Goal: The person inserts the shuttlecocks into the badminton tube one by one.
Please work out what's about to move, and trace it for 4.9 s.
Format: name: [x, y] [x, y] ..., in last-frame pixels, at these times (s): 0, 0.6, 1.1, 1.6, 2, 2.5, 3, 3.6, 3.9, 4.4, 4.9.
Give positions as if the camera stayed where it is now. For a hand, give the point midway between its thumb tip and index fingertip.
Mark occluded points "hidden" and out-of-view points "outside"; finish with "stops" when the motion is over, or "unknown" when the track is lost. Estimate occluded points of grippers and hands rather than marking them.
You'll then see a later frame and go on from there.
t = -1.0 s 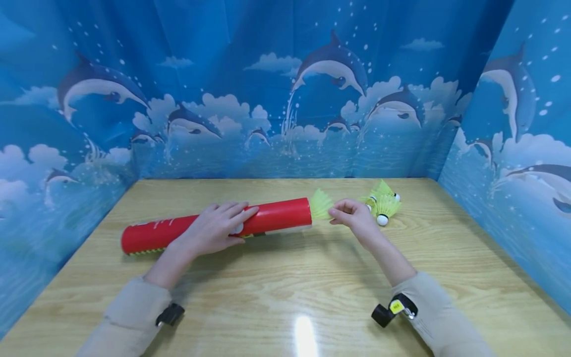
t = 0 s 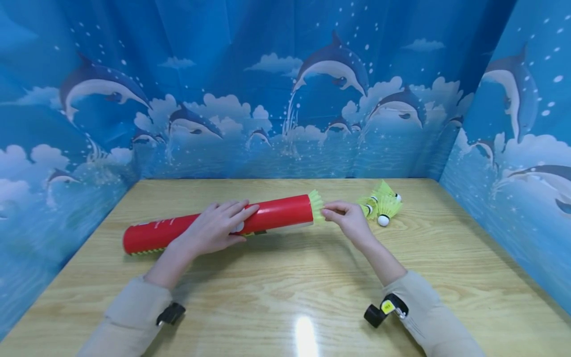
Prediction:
right hand: [321, 210] [319, 207] [313, 208] [309, 210] [307, 211] [309, 211] [318, 206] [357, 196] [378, 192] [399, 191] [397, 199]

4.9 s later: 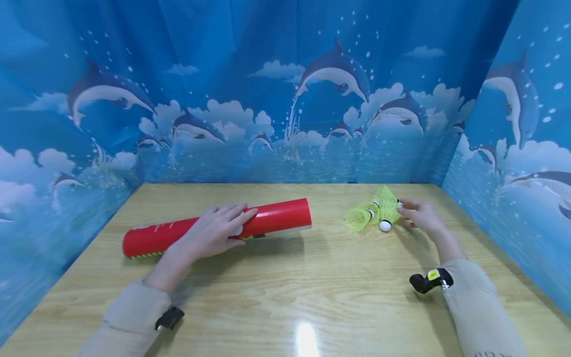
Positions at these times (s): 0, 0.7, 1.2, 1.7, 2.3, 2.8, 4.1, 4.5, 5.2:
yellow shuttlecock: [388, 214] [396, 216] [399, 211] [380, 206] [356, 207] [335, 210] [318, 208] stops
right hand: [399, 204] [407, 214] [411, 210] [392, 205] [368, 206] [347, 210] [325, 212] [324, 213] [319, 212]

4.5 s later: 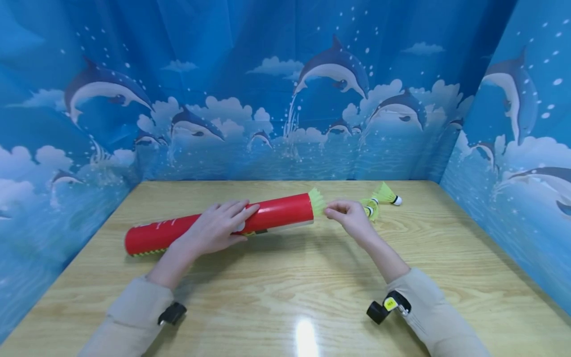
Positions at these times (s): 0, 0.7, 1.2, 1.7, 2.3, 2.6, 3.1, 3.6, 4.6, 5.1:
yellow shuttlecock: [357, 215] [357, 215] [357, 215] [357, 215] [357, 215] [357, 215] [357, 215] [357, 215] [356, 220] [346, 223]
right hand: [323, 210] [318, 209] [315, 210] [310, 212] [307, 213] [308, 214] [317, 210] [352, 198] [363, 212] [355, 211]

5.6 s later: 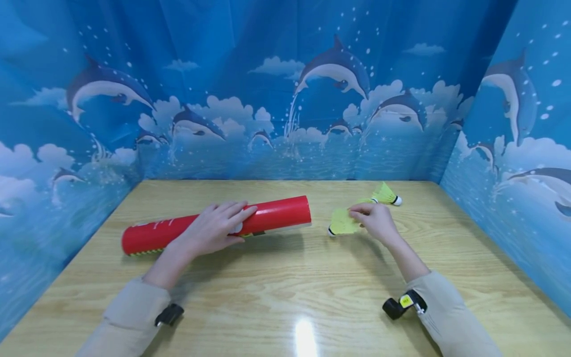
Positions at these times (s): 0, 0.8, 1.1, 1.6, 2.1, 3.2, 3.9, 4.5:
yellow shuttlecock: [343, 223] [332, 212] [327, 213] [322, 214] [320, 214] [318, 213] hidden hidden
right hand: [350, 212] [343, 205] [333, 206] [324, 208] [322, 208] [317, 209] [315, 209] [327, 201]

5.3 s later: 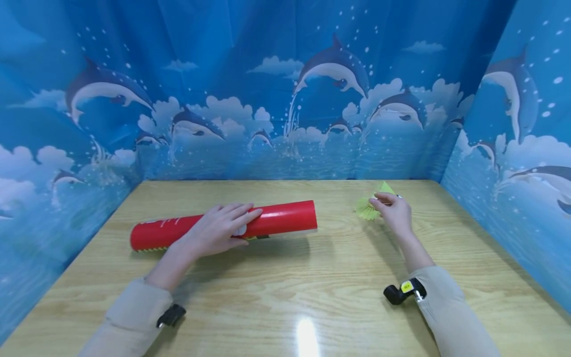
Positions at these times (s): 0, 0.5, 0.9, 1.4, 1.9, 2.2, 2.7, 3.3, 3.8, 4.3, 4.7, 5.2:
yellow shuttlecock: [367, 209] [367, 208] [366, 209] [369, 208] [359, 208] [351, 207] [339, 209] [327, 215] [324, 217] stops
right hand: [373, 197] [376, 202] [374, 205] [380, 206] [369, 205] [361, 201] [349, 201] [332, 208] [326, 212] [324, 213] [321, 213] [319, 212]

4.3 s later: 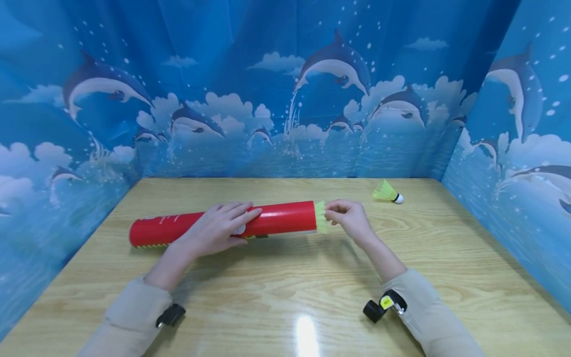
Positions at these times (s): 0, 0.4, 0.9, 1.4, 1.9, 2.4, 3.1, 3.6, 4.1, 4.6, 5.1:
right hand: [324, 211] [321, 211] [319, 211] [320, 211] [321, 213] [326, 207] [371, 183] [393, 174] [395, 179] [389, 184] [386, 190]

